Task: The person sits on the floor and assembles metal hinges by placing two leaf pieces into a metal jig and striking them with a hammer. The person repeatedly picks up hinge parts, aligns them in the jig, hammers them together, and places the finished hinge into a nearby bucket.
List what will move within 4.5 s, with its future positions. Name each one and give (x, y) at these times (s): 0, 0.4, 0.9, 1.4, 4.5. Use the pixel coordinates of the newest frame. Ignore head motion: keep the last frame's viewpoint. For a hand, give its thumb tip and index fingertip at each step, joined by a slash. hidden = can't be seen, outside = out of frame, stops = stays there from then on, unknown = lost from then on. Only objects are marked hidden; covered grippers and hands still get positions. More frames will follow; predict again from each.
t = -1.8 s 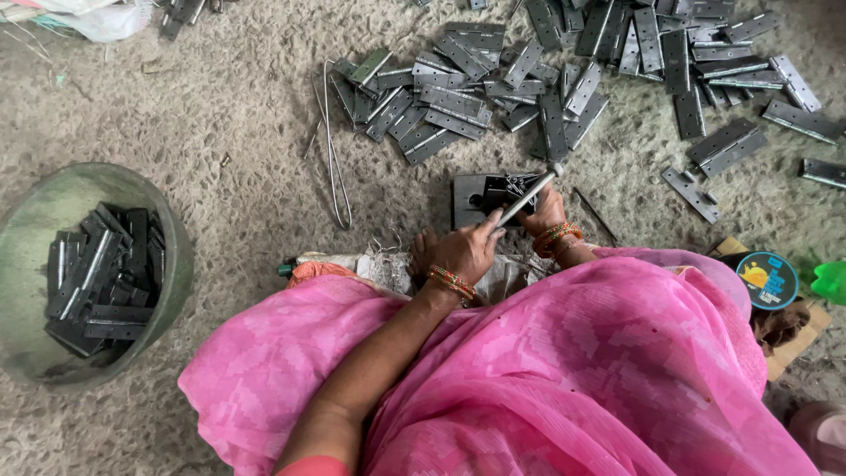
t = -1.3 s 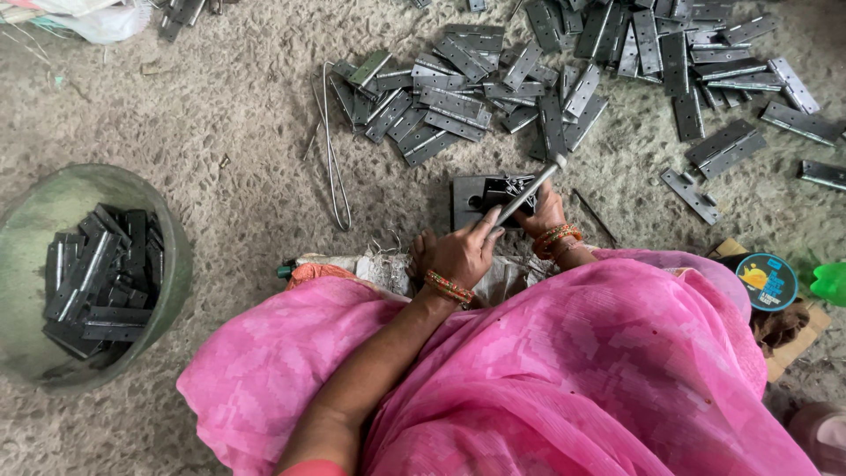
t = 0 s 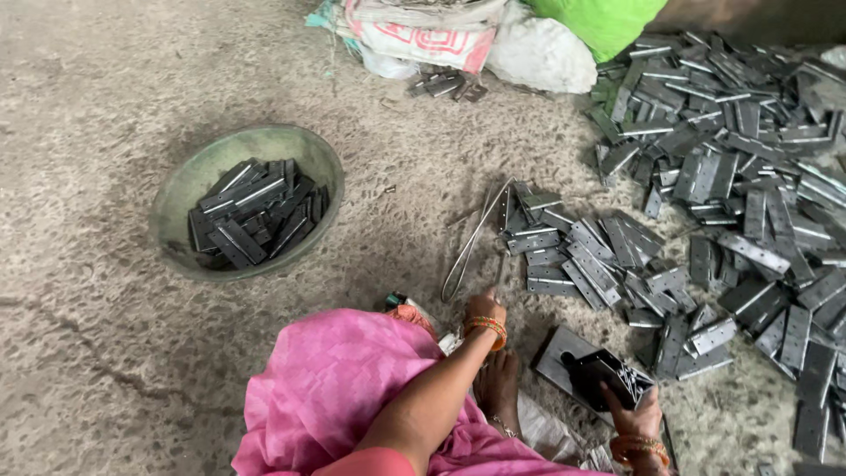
left hand: (498, 298)/(496, 291) (588, 375)/(593, 333) (596, 384)/(606, 355) (588, 392)/(571, 364) (523, 363)/(521, 365)
right hand: (599, 382)/(643, 385) (600, 381)/(637, 367) (599, 382)/(628, 376) (599, 378)/(599, 377) unknown

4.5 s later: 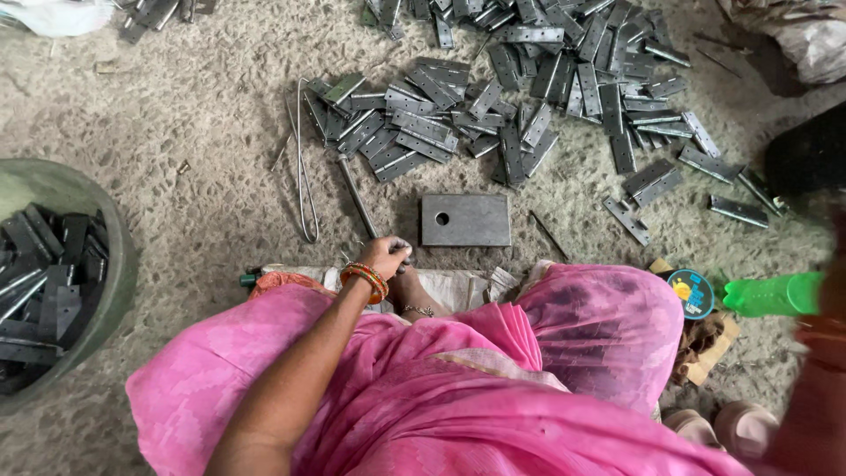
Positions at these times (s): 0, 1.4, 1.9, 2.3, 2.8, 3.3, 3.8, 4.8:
steel hinge: (423, 147) (423, 147) (426, 151) (439, 189) (472, 224) (475, 223) (474, 222) (458, 228)
steel hinge: (397, 163) (397, 163) (397, 163) (397, 163) (397, 163) (397, 163) (404, 154) (480, 224)
left hand: (410, 249)/(411, 251) (439, 137)/(443, 155) (434, 143)/(426, 153) (451, 185)/(447, 187) (451, 201)/(448, 200) (401, 165)/(404, 143) (410, 171)/(406, 165) (453, 217)/(449, 203)

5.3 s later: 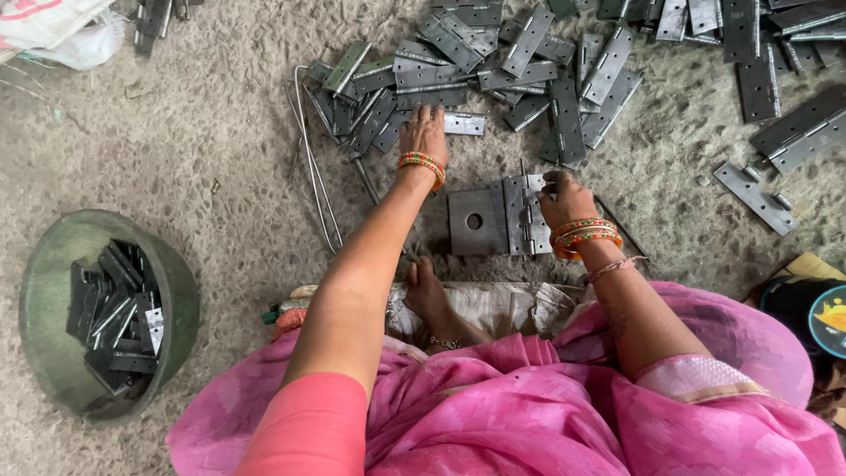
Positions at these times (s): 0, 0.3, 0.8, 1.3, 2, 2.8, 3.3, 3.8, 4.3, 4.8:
steel hinge: (456, 123) (461, 133) (461, 135) (456, 169) (502, 215) (507, 213) (515, 216) hidden hidden hidden
steel hinge: (431, 97) (431, 97) (431, 97) (431, 97) (431, 97) (437, 115) (491, 187) (518, 210) (515, 212) (511, 213)
steel hinge: hidden hidden hidden hidden hidden (428, 101) (428, 101) (428, 101) (429, 97) (433, 154)
left hand: (431, 137)/(439, 100) (438, 159)/(437, 128) (437, 151)/(435, 137) (457, 174)/(454, 167) (434, 145)/(433, 111) (428, 134)/(431, 124) (481, 186)/(481, 177) (435, 146)/(428, 134) (434, 111)/(416, 89) (443, 167)/(437, 161)

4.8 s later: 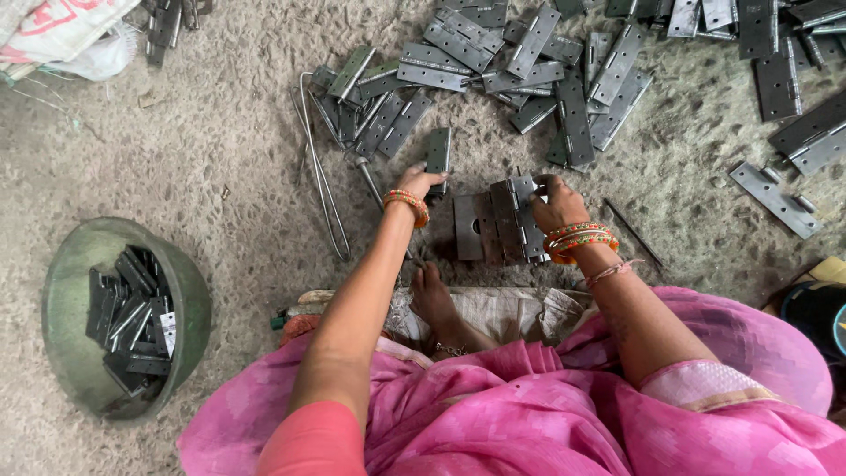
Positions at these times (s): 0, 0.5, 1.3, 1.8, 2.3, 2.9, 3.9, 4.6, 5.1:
steel hinge: (438, 159) (456, 198) (509, 268) (496, 267) (503, 270) (483, 219) (529, 213) hidden hidden
stacked bundle of steel hinges: hidden hidden hidden hidden hidden hidden hidden (577, 212) (548, 219)
left hand: (449, 171)/(442, 165) (448, 218)/(434, 203) (514, 280)/(501, 254) (483, 288)/(475, 267) (490, 279)/(496, 272) (486, 241)/(478, 236) (507, 241)/(495, 216) (547, 237)/(547, 214) (539, 236)/(519, 220)
right hand: (533, 196)/(542, 183) (530, 193)/(536, 178) (511, 245)/(522, 242) (511, 260)/(506, 245) (517, 255)/(514, 248) (540, 217)/(543, 199) (561, 202)/(565, 208) (559, 218)/(603, 222) (540, 231)/(576, 239)

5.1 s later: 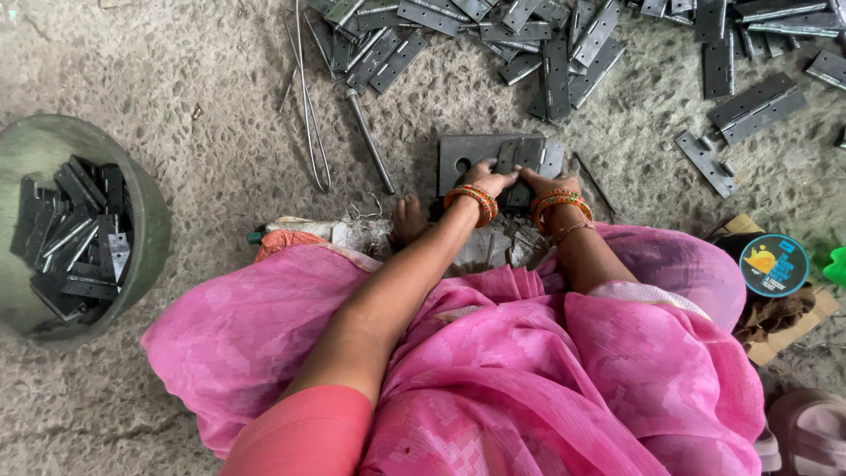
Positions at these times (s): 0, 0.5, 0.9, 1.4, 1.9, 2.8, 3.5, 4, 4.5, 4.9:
long steel bolt used as hammer: (371, 141) (371, 141) (371, 141) (371, 141) (371, 141) (371, 141) (358, 139) (405, 97) (488, 129) (508, 140)
stacked bundle of steel hinges: (526, 161) (505, 140) (503, 156) (507, 151) (501, 160) stops
left hand: (516, 176)/(498, 163) (490, 163)/(471, 128) (488, 171)/(487, 138) (511, 171)/(493, 136) (506, 170)/(493, 142) (461, 165)/(462, 141) (372, 168)/(365, 163) (401, 135)/(402, 144) (458, 182)/(458, 169) (470, 189)/(464, 176)
right hand: (520, 168)/(548, 182) (497, 155)/(511, 147) (487, 175)/(505, 138) (482, 171)/(506, 134) (474, 182)/(504, 130) (477, 173)/(489, 150) stops

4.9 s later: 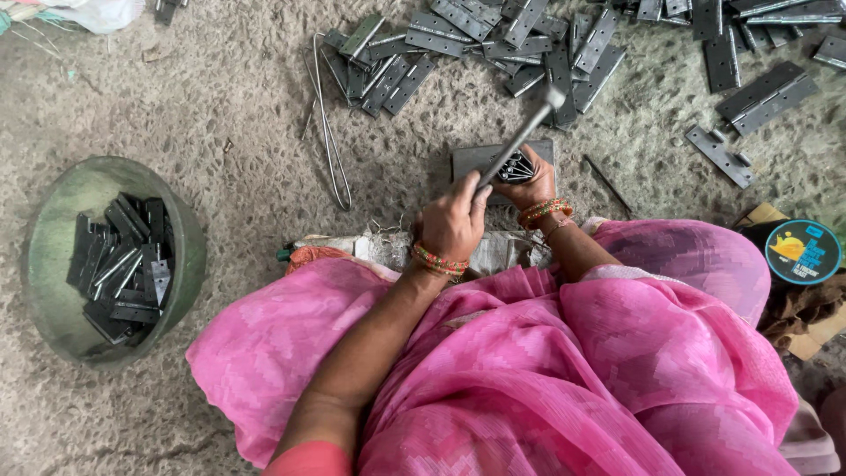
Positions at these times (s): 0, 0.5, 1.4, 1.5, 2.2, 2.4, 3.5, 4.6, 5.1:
long steel bolt used as hammer: (516, 143) (503, 140) (495, 152) (507, 150) (488, 168) (483, 150) (387, 162) (383, 188) (383, 188)
stacked bundle of steel hinges: (514, 167) (512, 166) (515, 164) (516, 165) (515, 164) (515, 165) (538, 171) (502, 202) (504, 210)
left hand: (483, 191)/(477, 179) (478, 192)/(472, 176) (474, 198)/(465, 181) (480, 198)/(472, 180) (472, 197)/(465, 182) (466, 192)/(457, 176) (407, 187)/(401, 181) (509, 259)/(508, 225) (514, 266)/(512, 246)
right hand: (490, 179)/(501, 157) (491, 181)/(502, 160) (491, 179)/(503, 157) (492, 179)/(503, 156) (493, 176)/(504, 154) (493, 179)/(506, 161) (544, 144)/(553, 152) (493, 193)/(499, 187) (482, 212)/(491, 201)

